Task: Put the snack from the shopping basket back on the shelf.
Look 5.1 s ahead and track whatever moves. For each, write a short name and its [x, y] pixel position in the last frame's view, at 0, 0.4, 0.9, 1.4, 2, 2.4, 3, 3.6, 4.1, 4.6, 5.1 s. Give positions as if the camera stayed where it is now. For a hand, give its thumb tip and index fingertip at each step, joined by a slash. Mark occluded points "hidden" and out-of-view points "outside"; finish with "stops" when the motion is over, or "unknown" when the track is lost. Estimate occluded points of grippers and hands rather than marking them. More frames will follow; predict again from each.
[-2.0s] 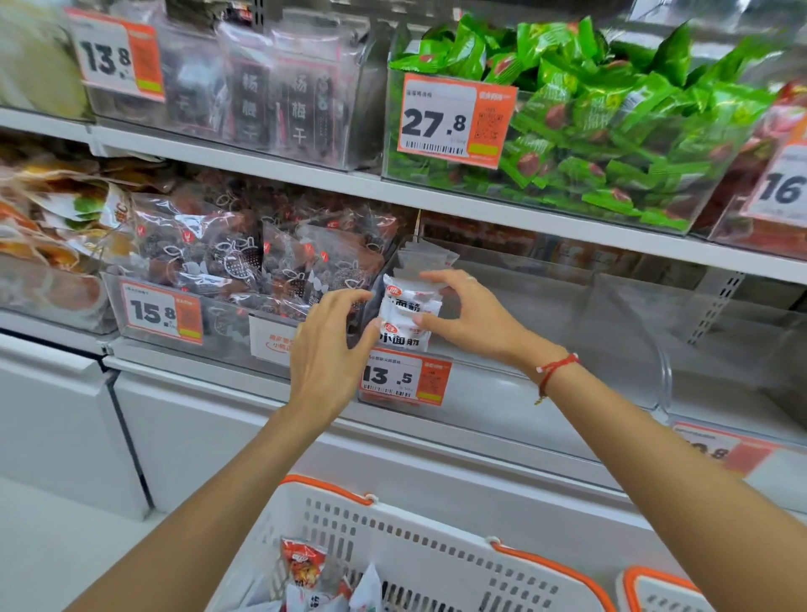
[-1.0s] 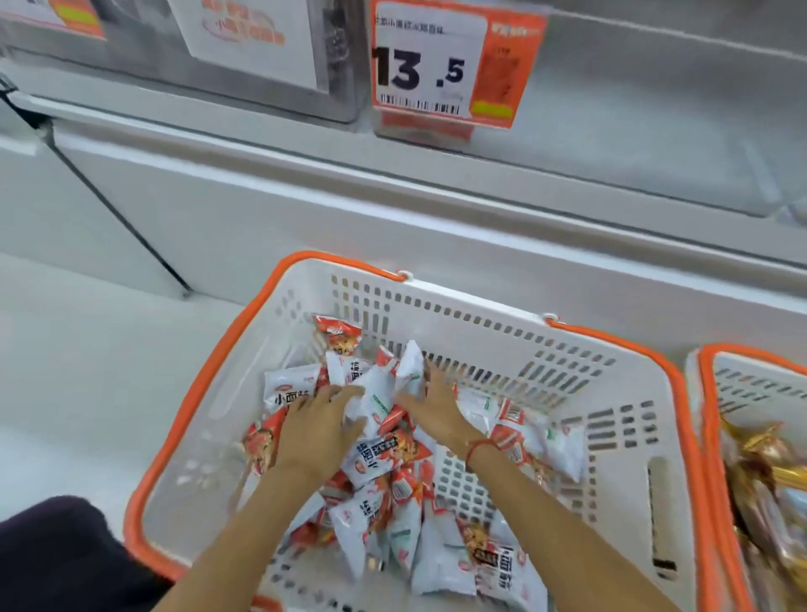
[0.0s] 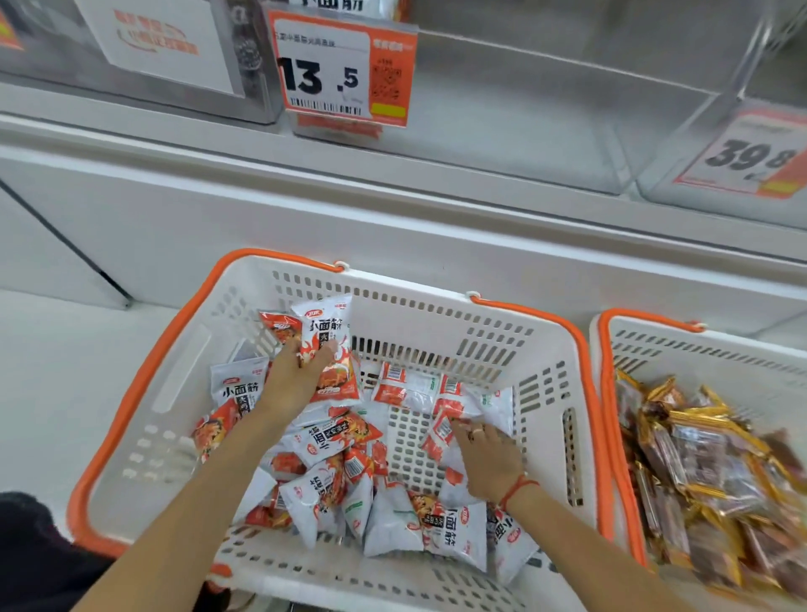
white and orange snack packet: [328, 347] [344, 356] [386, 346] [384, 279] outside hidden hidden hidden hidden hidden hidden
white and orange snack packet: [448, 444] [430, 387] [415, 362] [414, 312] outside outside outside outside outside stops
left hand: [339, 335]/[313, 327] [350, 343]/[321, 326] [413, 355]/[378, 337] [409, 283]/[398, 270] outside outside outside outside outside [345, 285]/[356, 268] [316, 379]/[325, 349]
right hand: [474, 474]/[455, 417] [449, 382]/[439, 378] [432, 315]/[430, 330] [419, 287]/[440, 258] outside outside outside outside outside [466, 330]/[449, 322] [348, 406]/[358, 355]

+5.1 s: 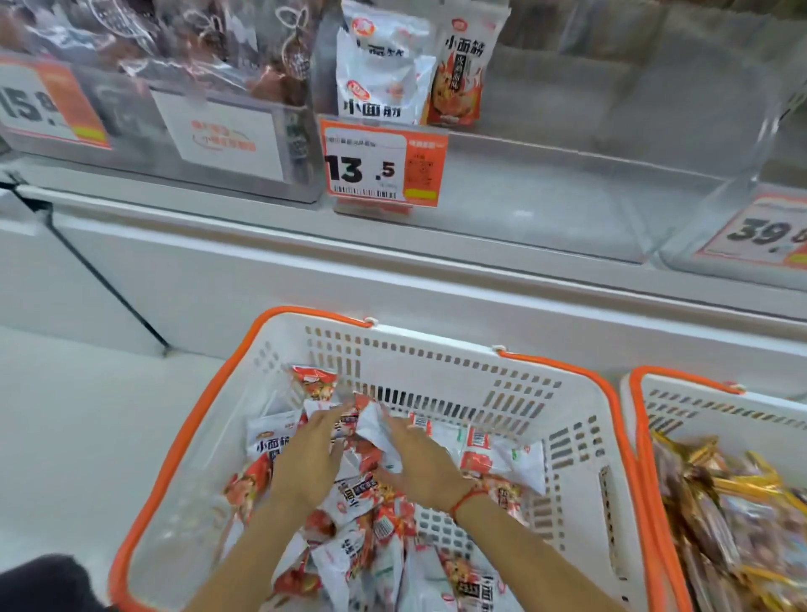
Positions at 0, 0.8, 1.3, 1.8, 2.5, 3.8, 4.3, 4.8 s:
white and orange snack packet: [375, 435] [377, 397] [415, 396] [432, 370] [410, 347] outside hidden hidden
white and orange snack packet: [504, 457] [482, 449] [465, 462] [447, 411] [444, 369] [545, 28] [461, 75] [454, 86]
left hand: [341, 434]/[350, 403] [394, 397]/[384, 395] [412, 410]/[411, 398] [435, 389]/[436, 393] [443, 362]/[420, 343] [412, 102]/[386, 34] [415, 110]/[385, 37] [414, 112]/[384, 39]
right hand: [372, 464]/[382, 409] [506, 475]/[493, 436] [479, 436]/[478, 454] [448, 357]/[465, 387] [457, 305]/[472, 290] [536, 12]/[541, 21] [443, 88]/[456, 88] [459, 80]/[460, 79]

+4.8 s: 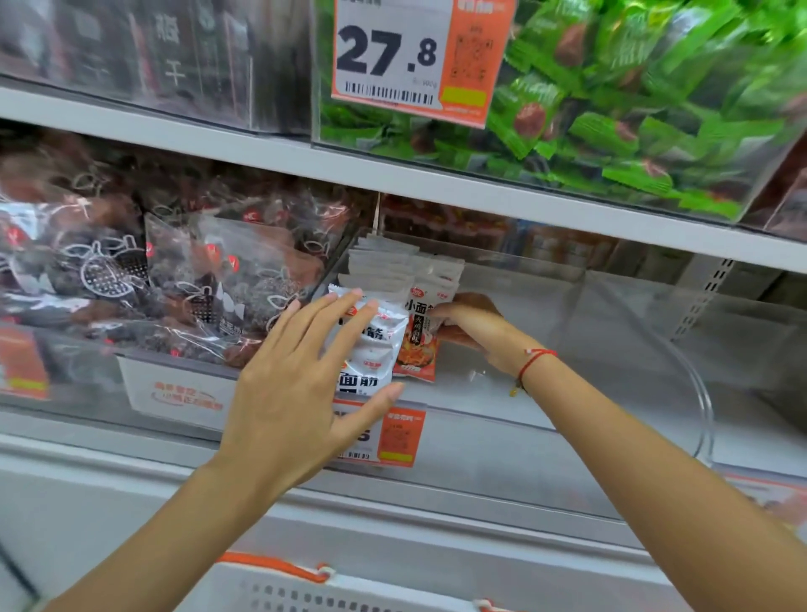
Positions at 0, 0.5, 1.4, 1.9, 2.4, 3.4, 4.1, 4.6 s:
white and orange snack packet: hidden hidden outside outside outside outside outside [516, 492]
left hand: [394, 379]/[366, 307] [398, 376]/[371, 307] outside outside outside outside outside [546, 450]/[481, 457]
right hand: [427, 314]/[427, 310] [422, 336]/[449, 311] outside outside outside outside outside [476, 512]/[467, 454]

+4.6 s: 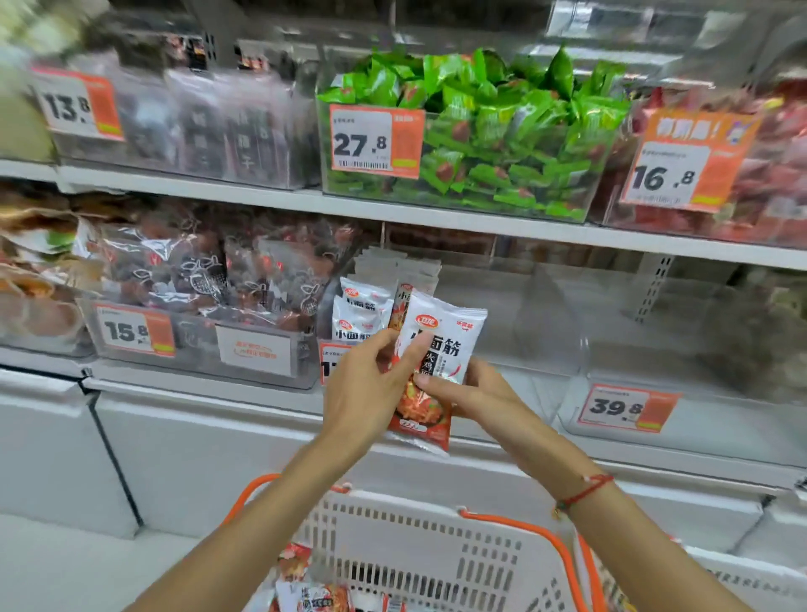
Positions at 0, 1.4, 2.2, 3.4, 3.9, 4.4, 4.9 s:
white and orange snack packet: [432, 370] [407, 322] stops
white and orange snack packet: hidden hidden hidden [409, 554] [389, 531] [398, 524] [408, 504]
white and orange snack packet: hidden hidden [311, 601] [447, 567] [487, 523] [432, 530] [442, 507]
left hand: [432, 335]/[418, 357] [381, 348]/[360, 295] [206, 605]/[194, 560] [427, 607]/[422, 525] [387, 531]/[399, 529] [427, 503]/[432, 500] [450, 534]/[433, 489]
right hand: [414, 383]/[413, 360] [420, 316]/[439, 293] outside/[321, 586] [417, 527]/[415, 535] [458, 477]/[457, 495] [399, 507]/[425, 468] [433, 468]/[426, 469]

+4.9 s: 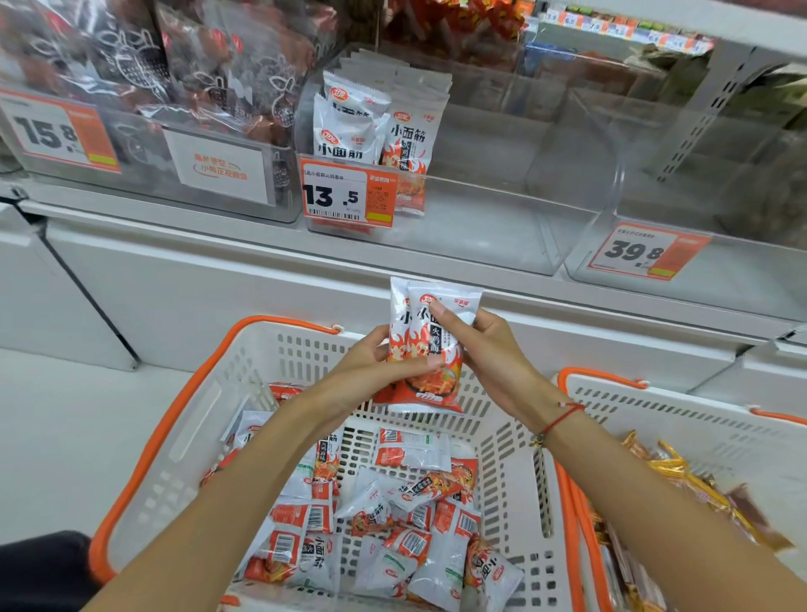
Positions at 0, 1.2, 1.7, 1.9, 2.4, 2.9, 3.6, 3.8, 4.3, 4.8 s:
white and orange snack packet: [402, 341] [405, 119] [415, 114] [410, 120] [418, 113] stops
white and orange snack packet: [435, 347] [441, 130] [411, 174] [405, 176] [419, 171] stops
white and orange snack packet: hidden hidden hidden hidden hidden [294, 403] [309, 402] [323, 396] [299, 431] [357, 414]
white and orange snack packet: hidden hidden hidden hidden hidden [354, 494] [354, 494] [354, 494] [365, 488] [376, 417]
left hand: [445, 366]/[428, 330] [383, 177]/[341, 62] [363, 178]/[306, 84] [364, 179]/[312, 97] [346, 181]/[298, 106] [186, 395]/[183, 379] [281, 377]/[261, 365] [342, 415]/[338, 398] [311, 409]/[315, 420] [368, 368]/[370, 390]
right hand: [430, 307]/[421, 311] [430, 150]/[429, 135] [413, 157]/[424, 106] [408, 161]/[415, 126] [441, 139]/[446, 98] [285, 422]/[278, 387] [330, 393]/[332, 385] [329, 385]/[330, 382] [369, 486]/[389, 483] [388, 401]/[385, 397]

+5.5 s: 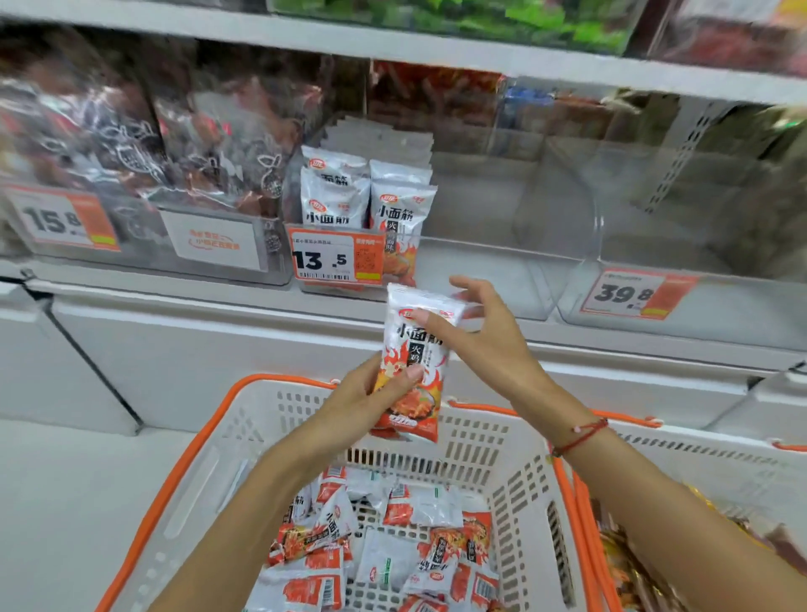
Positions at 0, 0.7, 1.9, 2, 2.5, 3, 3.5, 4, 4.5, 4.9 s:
white and orange snack packet: [403, 372] [406, 151] [387, 194] [399, 228] [392, 225] [384, 229] [387, 235] [385, 240] [385, 240] [380, 235]
white and orange snack packet: [417, 360] [440, 157] [464, 207] [471, 193] [496, 139] [415, 208] [442, 224] [404, 204] [405, 192] [384, 179]
left hand: [421, 367]/[427, 354] [404, 191]/[405, 146] [396, 183]/[410, 139] [399, 209]/[411, 170] [376, 219]/[377, 184] [377, 150]/[381, 114] [378, 207]/[387, 188] [365, 197]/[320, 135] [360, 200]/[260, 131] [334, 207]/[296, 164]
right hand: [416, 313]/[438, 284] [411, 181]/[406, 168] [467, 202]/[472, 185] [480, 182]/[484, 168] [513, 144]/[527, 115] [404, 204]/[403, 176] [463, 181]/[469, 151] [405, 209]/[406, 200] [404, 193]/[395, 199] [361, 215]/[368, 222]

